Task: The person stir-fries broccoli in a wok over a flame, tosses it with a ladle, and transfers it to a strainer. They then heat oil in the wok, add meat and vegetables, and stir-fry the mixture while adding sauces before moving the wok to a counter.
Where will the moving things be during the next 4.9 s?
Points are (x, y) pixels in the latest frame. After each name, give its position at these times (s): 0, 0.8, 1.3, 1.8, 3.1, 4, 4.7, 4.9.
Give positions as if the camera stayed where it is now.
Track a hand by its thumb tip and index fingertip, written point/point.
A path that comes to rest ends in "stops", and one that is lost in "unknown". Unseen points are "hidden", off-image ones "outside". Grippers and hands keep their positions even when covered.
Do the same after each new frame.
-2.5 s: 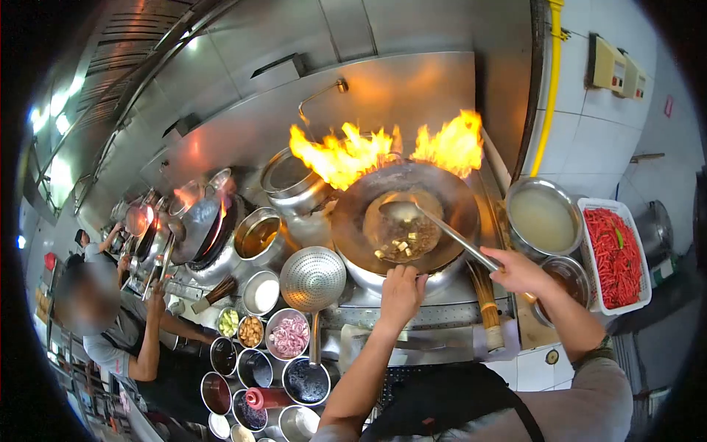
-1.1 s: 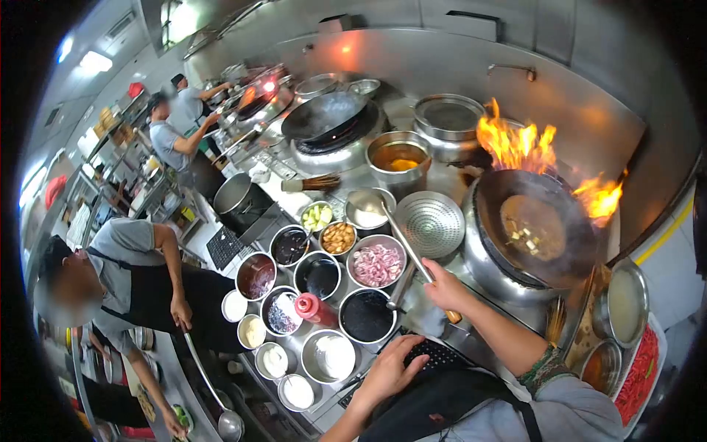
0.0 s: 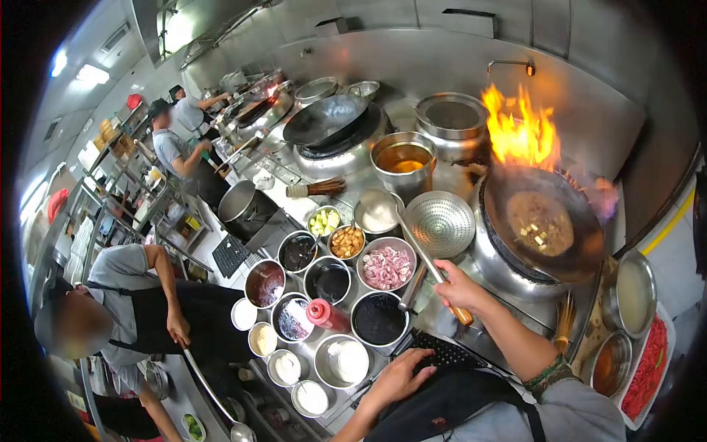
long steel ladle with wooden handle: (420, 252) (421, 251) (421, 252) (420, 253) (420, 253) (434, 252) (576, 264) (575, 261)
left hand: (434, 369)/(431, 350) (435, 369)/(433, 351) (434, 369)/(432, 351) (432, 369)/(430, 350) (430, 369)/(429, 351) (435, 364)/(434, 348) (510, 336)/(515, 314) (537, 317)/(545, 294)
right hand: (436, 289)/(435, 266) (434, 290)/(435, 266) (434, 291)/(435, 267) (434, 292)/(433, 268) (433, 294)/(432, 270) (466, 279)/(452, 268) (580, 304)/(582, 284) (582, 307)/(585, 286)

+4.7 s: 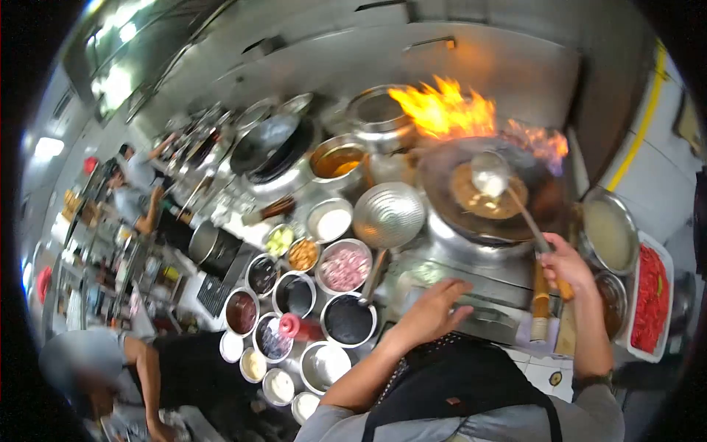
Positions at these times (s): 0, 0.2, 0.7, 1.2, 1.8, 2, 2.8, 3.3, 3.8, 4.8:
large black wok: (490, 190) (490, 190) (490, 190) (490, 190) (490, 190) (490, 190) (498, 190) (503, 182) (511, 181) (507, 197)
long steel ladle with wooden handle: (526, 219) (525, 216) (530, 215) (529, 214) (531, 213) (528, 211) (562, 212) (546, 214) (535, 220) (563, 229)
left hand: (467, 308)/(467, 285) (491, 283)/(493, 258) (311, 263)/(312, 264) (307, 263)/(307, 266) (311, 252)/(311, 244) (331, 245)/(328, 231) (509, 251)/(501, 249) (504, 246)/(500, 233) (479, 271)/(476, 255) (514, 250)/(505, 251)
right hand: (541, 258)/(540, 237) (546, 260)/(544, 238) (558, 266)/(553, 238) (555, 264)/(552, 237) (560, 269)/(558, 241) (546, 260)/(545, 235) (572, 264)/(573, 241) (562, 268)/(564, 243) (553, 279)/(552, 253) (609, 273)/(596, 244)

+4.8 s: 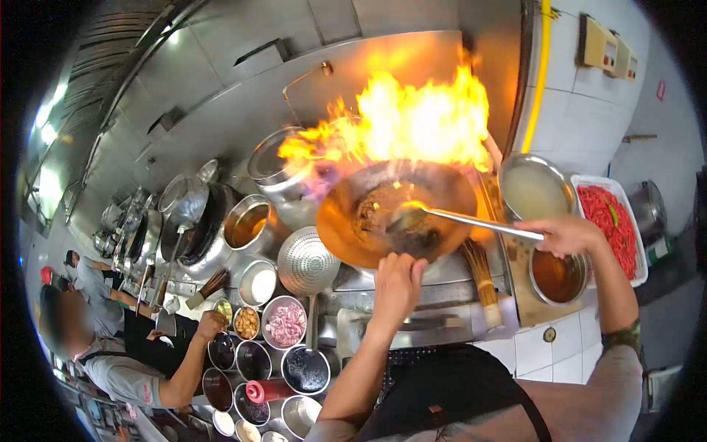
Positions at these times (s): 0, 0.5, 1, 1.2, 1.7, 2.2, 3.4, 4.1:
large black wok: (397, 214) (393, 217) (392, 226) (393, 214) (395, 204) (393, 213) (394, 200) (394, 200)
long steel ladle with wooden handle: (470, 221) (466, 219) (463, 214) (454, 219) (447, 212) (462, 223) (577, 321) (463, 216)
left hand: (420, 263)/(411, 267) (414, 272)/(405, 273) (416, 292)/(406, 293) (412, 269)/(403, 269) (412, 274)/(405, 274) (409, 265)/(400, 265) (419, 373)/(420, 364) (431, 357)/(429, 345)
right hand: (538, 244)/(514, 221) (543, 245)/(520, 225) (537, 243)/(515, 221) (530, 240)/(504, 220) (521, 233)/(494, 216) (539, 245)/(514, 226) (566, 376)/(584, 345) (492, 284)/(495, 239)

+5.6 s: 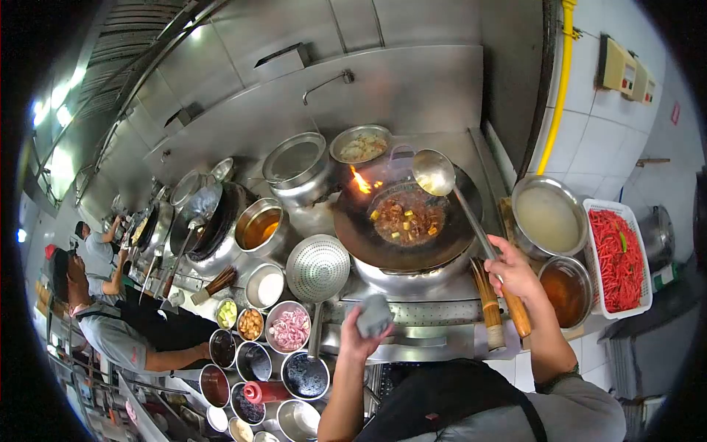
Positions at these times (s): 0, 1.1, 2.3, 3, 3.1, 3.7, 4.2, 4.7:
large black wok: (408, 215) (409, 242) outside stops
long steel ladle with wooden handle: (471, 221) (479, 225) outside outside outside outside outside outside
grey cloth: (373, 316) (414, 339) outside outside outside outside stops
left hand: (355, 305)/(370, 301) (413, 317)/(415, 311) outside outside outside outside stops
right hand: (487, 265)/(487, 239) (515, 276)/(507, 245) outside outside outside outside outside outside

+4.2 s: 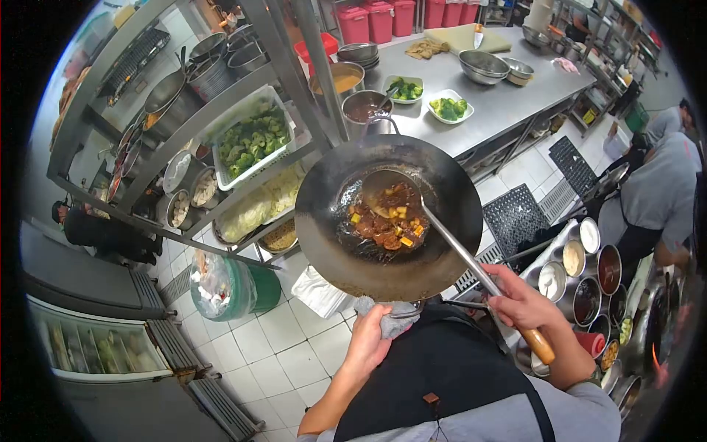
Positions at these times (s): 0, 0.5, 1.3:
long steel ladle with wooden handle: (453, 243) (456, 218) (466, 244)
right hand: (490, 303)/(480, 271) (479, 264)/(475, 234) (487, 296)/(484, 270)

